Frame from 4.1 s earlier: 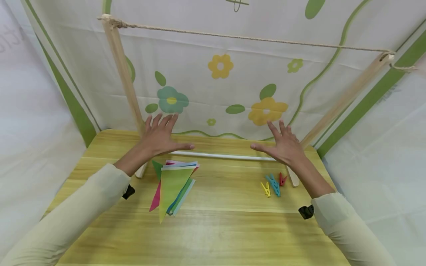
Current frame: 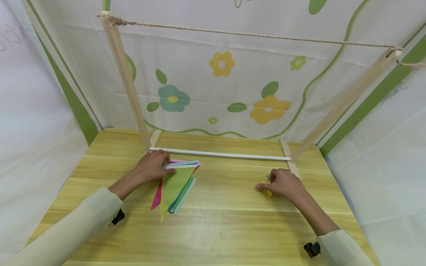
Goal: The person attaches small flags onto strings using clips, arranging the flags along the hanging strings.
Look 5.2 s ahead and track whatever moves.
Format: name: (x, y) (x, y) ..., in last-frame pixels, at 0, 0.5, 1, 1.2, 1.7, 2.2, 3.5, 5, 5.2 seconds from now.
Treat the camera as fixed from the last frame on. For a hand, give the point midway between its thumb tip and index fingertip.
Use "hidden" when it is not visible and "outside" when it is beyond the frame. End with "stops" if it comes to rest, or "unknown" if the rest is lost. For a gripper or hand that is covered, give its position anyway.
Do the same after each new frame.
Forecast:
yellow triangular flag: (174, 183) (174, 183) (174, 183) (174, 183) (174, 182) (173, 182) (171, 168) (171, 133) (171, 129)
yellow clothespin: (268, 190) (268, 190) (268, 190) (268, 190) (265, 182) hidden (263, 176) (261, 155) (261, 150)
left hand: (170, 169) (168, 169) (167, 170) (167, 169) (167, 170) (167, 169) (170, 153) (158, 125) (157, 122)
right hand: (264, 187) (266, 189) (266, 189) (266, 188) (263, 185) (259, 186) (259, 168) (258, 151) (258, 145)

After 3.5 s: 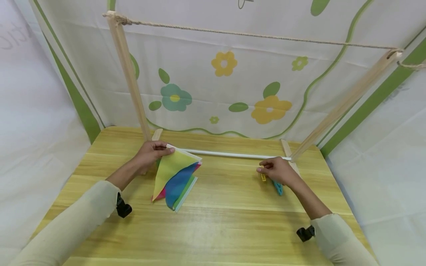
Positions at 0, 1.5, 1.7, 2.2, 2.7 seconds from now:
yellow triangular flag: (172, 166) (173, 131) (174, 128) (175, 120) (177, 112)
yellow clothespin: (264, 176) (262, 155) (262, 150) (260, 136) (256, 124)
left hand: (172, 151) (160, 123) (160, 121) (165, 110) (165, 99)
right hand: (259, 168) (259, 150) (259, 145) (256, 131) (254, 118)

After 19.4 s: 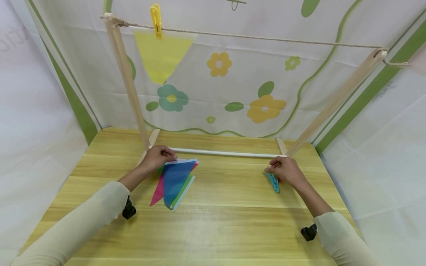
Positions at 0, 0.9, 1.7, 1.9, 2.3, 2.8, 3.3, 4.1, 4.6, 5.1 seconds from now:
blue triangular flag: (176, 177) (176, 178) (176, 174) (176, 171) (179, 162) (182, 154) (186, 145) (190, 132) (191, 122) (195, 116)
light blue clothespin: (270, 177) (271, 174) (270, 173) (270, 171) (271, 169) (270, 166) (269, 162) (268, 151) (266, 143) (267, 134)
left hand: (174, 157) (172, 164) (173, 160) (176, 155) (179, 148) (181, 141) (183, 133) (184, 123) (185, 112) (188, 105)
right hand: (268, 168) (265, 173) (263, 169) (265, 166) (266, 161) (267, 159) (267, 155) (265, 144) (265, 134) (265, 127)

